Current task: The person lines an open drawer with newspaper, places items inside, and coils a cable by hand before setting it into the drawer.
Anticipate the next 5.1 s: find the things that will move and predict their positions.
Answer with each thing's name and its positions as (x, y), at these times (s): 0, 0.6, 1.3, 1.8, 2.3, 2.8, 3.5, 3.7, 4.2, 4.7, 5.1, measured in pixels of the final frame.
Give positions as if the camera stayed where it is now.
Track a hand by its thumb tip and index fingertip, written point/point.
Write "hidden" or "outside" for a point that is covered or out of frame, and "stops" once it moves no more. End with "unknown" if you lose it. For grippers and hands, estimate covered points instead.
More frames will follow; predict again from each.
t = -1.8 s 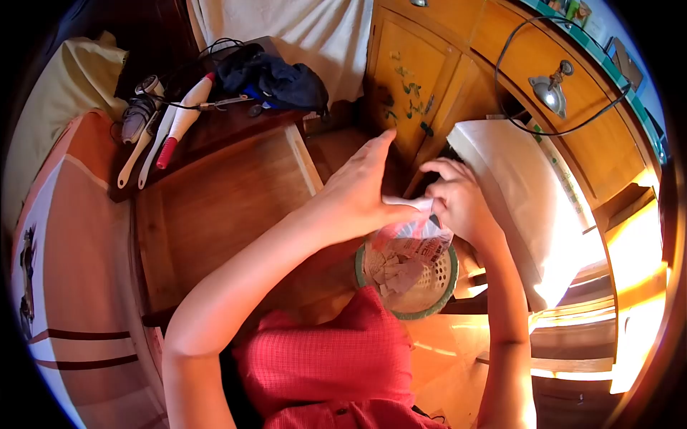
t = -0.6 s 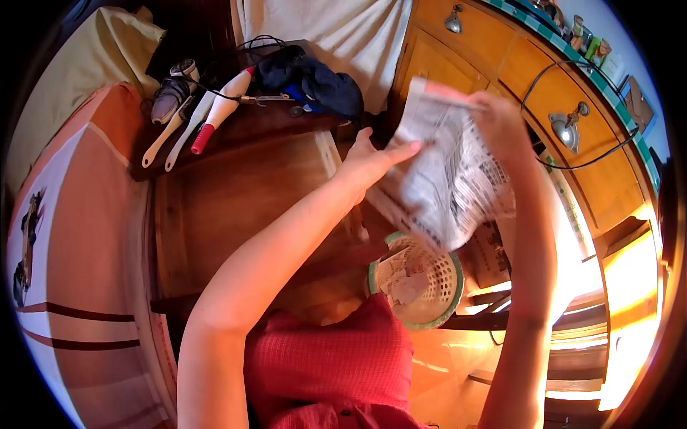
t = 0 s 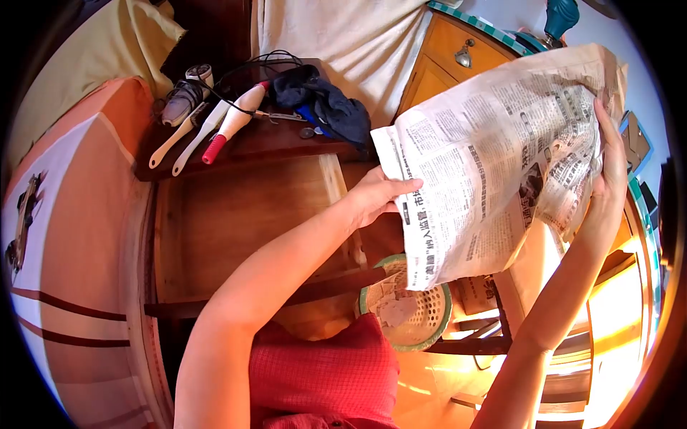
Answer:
newspaper sheet: (499, 166) (282, 248) (251, 224) (252, 232) stops
cream brush with pale bristles: (176, 137) (176, 137) (176, 137) (176, 137) (176, 137) (176, 137) (176, 137) (181, 128) (184, 132) (224, 234) (275, 202)
white brush with black bristles: (204, 131) (204, 131) (204, 131) (204, 131) (204, 131) (204, 131) (204, 131) (205, 125) (221, 167) (243, 216) (279, 185)
white lint brush with pink handle: (237, 118) (237, 118) (237, 118) (237, 118) (237, 118) (237, 118) (233, 113) (213, 130) (219, 126) (270, 212) (306, 199)
left hand: (422, 182)/(414, 174) (189, 231)/(183, 217) (179, 205)/(179, 195) (221, 270)/(214, 204) (205, 281)/(215, 211) (206, 285)/(219, 212) (186, 148)/(167, 136) (196, 154)/(167, 137) (176, 157)/(174, 157) (222, 236)/(225, 245) (274, 201)/(278, 204)
right hand: (594, 104)/(583, 95) (398, 186)/(395, 184) (316, 172)/(317, 172) (294, 253)/(286, 198) (306, 257)/(301, 193) (307, 246)/(290, 197) (224, 159)/(210, 145) (223, 176)/(213, 163) (253, 149)/(258, 133) (311, 257)/(296, 252) (329, 243)/(328, 242)

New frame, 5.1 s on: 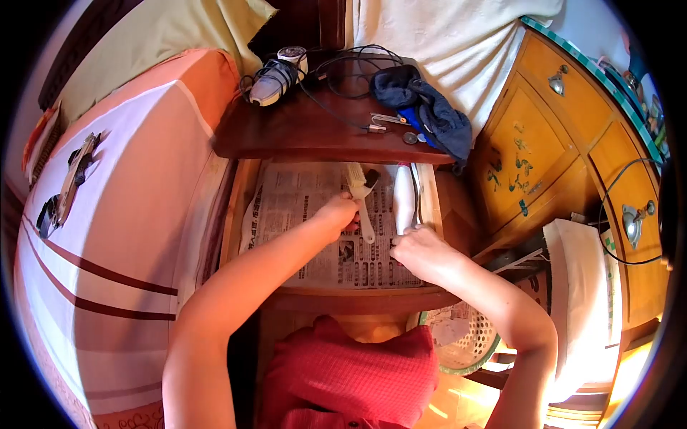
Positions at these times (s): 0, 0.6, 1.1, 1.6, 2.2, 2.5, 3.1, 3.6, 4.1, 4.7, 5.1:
cream brush with pale bristles: (361, 202) (378, 187) (389, 188) (378, 195) (392, 183) (391, 183) (385, 199) stops
white brush with black bristles: (367, 186) (360, 186) (380, 206) stops
electric lint shaver with wrapped cord: (278, 76) (278, 76) (278, 76) (278, 76) (278, 76) (278, 76) (279, 75) (272, 67) (224, 26) (272, 181) (290, 208)
left hand: (360, 200)/(363, 204) (357, 191)/(363, 193) (374, 193)/(363, 172) (368, 215)/(363, 197) (393, 205)/(375, 188) (389, 200)/(380, 188) (272, 75)/(239, 57) (276, 85)/(258, 61) (229, 53)/(207, 17) (267, 207)/(255, 166) (295, 235)/(271, 191)
right hand: (409, 255)/(407, 253) (384, 217)/(394, 204) (397, 217)/(404, 202) (422, 199)/(423, 193) (392, 221)/(395, 198) (398, 215)/(397, 195) (395, 97)/(391, 88) (385, 119)/(384, 110) (358, 105)/(370, 84) (316, 176)/(298, 181) (285, 198)/(289, 203)

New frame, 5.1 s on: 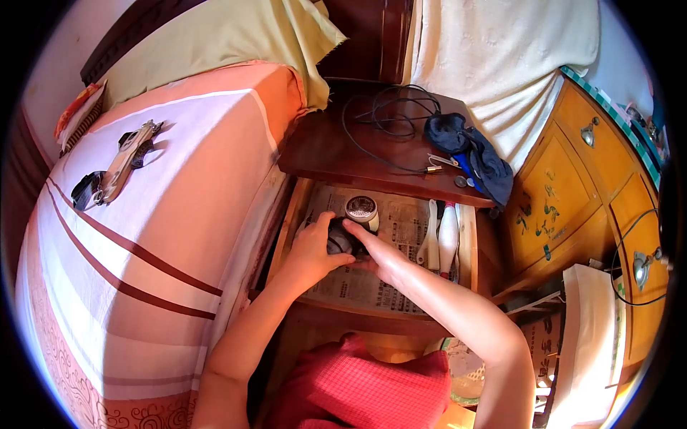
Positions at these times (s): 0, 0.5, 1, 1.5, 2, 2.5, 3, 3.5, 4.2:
electric lint shaver with wrapped cord: (348, 231) (336, 215) (335, 209) (341, 207) stops
dark navy and blue cloth pouch: (470, 152) (470, 152) (470, 152) (470, 152) (472, 136) (469, 147) stops
small dark round disc: (460, 181) (460, 181) (460, 181) (460, 181) (460, 181) (460, 181) (460, 186) (398, 227) (312, 277)
silver coin: (470, 182) (470, 182) (470, 182) (470, 182) (470, 182) (474, 184) (478, 186) (463, 199) (346, 275)
thick black cable with silver plugs: (389, 115) (389, 115) (389, 115) (389, 115) (390, 112) (387, 112) (375, 116) stops
left hand: (350, 257)/(332, 212) (342, 240)/(319, 212) (328, 226)/(322, 206) (374, 119)/(358, 91) (351, 116)/(349, 112) (363, 105)/(378, 89) (454, 200)/(456, 186) (447, 199)/(446, 197) (311, 270)/(316, 263)
right hand: (346, 221)/(345, 226) (325, 201)/(352, 200) (348, 194)/(367, 191) (476, 144)/(485, 127) (480, 142)/(492, 133) (472, 186)/(474, 180) (481, 194)/(481, 188) (468, 200)/(466, 196) (357, 273)/(353, 267)

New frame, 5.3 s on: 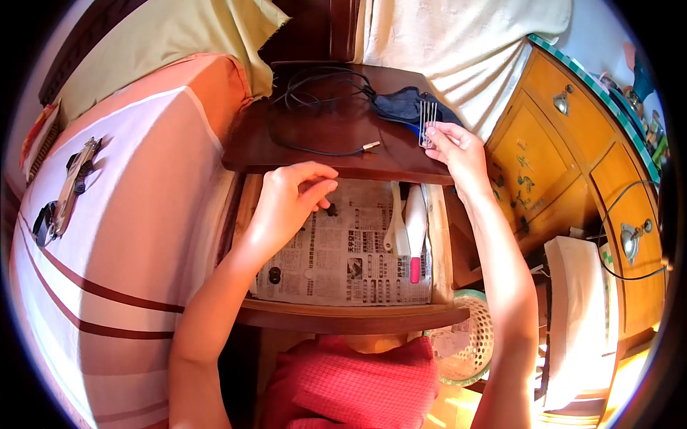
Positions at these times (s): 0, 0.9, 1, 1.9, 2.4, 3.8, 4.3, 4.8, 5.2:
dark navy and blue cloth pouch: (413, 108) (413, 108) (413, 108) (413, 108) (415, 110) (434, 127) stops
pronged metal wire clip: (427, 124) (397, 172) (403, 168) (379, 200) (370, 213) stops
thick black cable with silver plugs: (320, 92) (320, 92) (320, 92) (320, 92) (324, 89) (323, 104) (352, 126) (345, 114) (402, 99)
left hand: (332, 186)/(334, 179) (374, 166)/(386, 154) (379, 165)/(387, 158) (330, 131)/(332, 124) (290, 90)/(275, 67) (319, 103)/(309, 81) (332, 130)/(341, 104) (357, 161)/(363, 137) (358, 124)/(357, 120)
right hand: (431, 128)/(427, 126) (403, 176)/(399, 176) (407, 175)/(402, 177) (365, 230)/(367, 228) (416, 109)/(421, 95) (358, 154)/(352, 143) (350, 129)/(380, 111) (372, 116)/(356, 127) (486, 79)/(456, 94)

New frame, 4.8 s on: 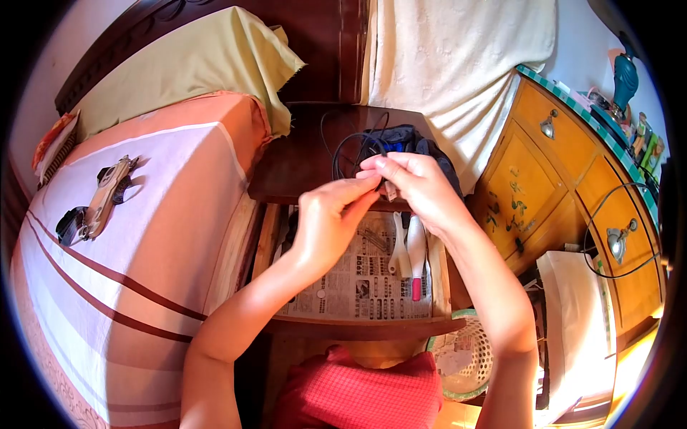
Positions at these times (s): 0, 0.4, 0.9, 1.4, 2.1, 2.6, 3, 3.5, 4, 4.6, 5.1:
thick black cable with silver plugs: (356, 156) (401, 143) (417, 87) (450, 58) (434, 168) (411, 248) (394, 185) (327, 235) (325, 246) (370, 188) (395, 211)
thin black cable with black clip: (376, 180) (376, 180) (348, 133) (317, 109) (343, 128) (337, 121) (301, 94) (268, 172) (271, 162) (281, 197) (322, 202)
left hand: (366, 193)/(371, 174) (366, 164)/(366, 161) (329, 151)/(328, 149) (259, 116)/(261, 110) (322, 126)/(327, 114) (349, 123)/(351, 128) (297, 75)/(311, 75) (292, 200)/(302, 206) (298, 195)/(297, 193) (309, 234)/(312, 227) (337, 243)/(346, 224)
right hand: (378, 158)/(365, 166) (460, 127)/(439, 139) (479, 94)/(451, 99) (573, 86)/(551, 71) (520, 173)/(501, 178) (469, 256)/(458, 259) (443, 207)/(431, 208) (340, 227)/(338, 219) (350, 255)/(371, 256) (470, 142)/(459, 139) (496, 150)/(485, 145)

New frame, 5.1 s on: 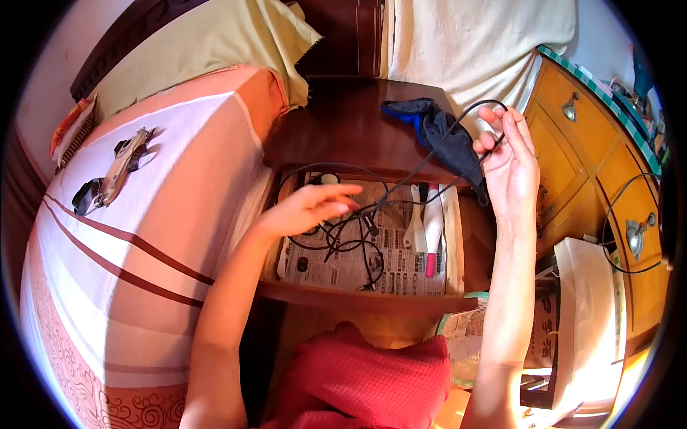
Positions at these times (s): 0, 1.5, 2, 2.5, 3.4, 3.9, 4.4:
thick black cable with silver plugs: (408, 177) (302, 201) (334, 181) (357, 202) (346, 128) (438, 195) (426, 173)
thin black cable with black clip: (338, 172) (312, 86) (308, 78) (307, 127) (377, 149) (395, 168) (362, 142)
left hand: (348, 209)/(359, 191) (289, 103)/(300, 95) (289, 98)/(302, 89) (289, 125)/(283, 114) (226, 142)/(247, 151) (321, 163)/(317, 120) (324, 111)/(329, 127)
right hand: (512, 116)/(501, 111) (410, 187)/(402, 182) (314, 216)/(314, 176) (417, 144)/(404, 140) (529, 126)/(513, 127) (515, 133)/(497, 131) (521, 150)/(503, 146)

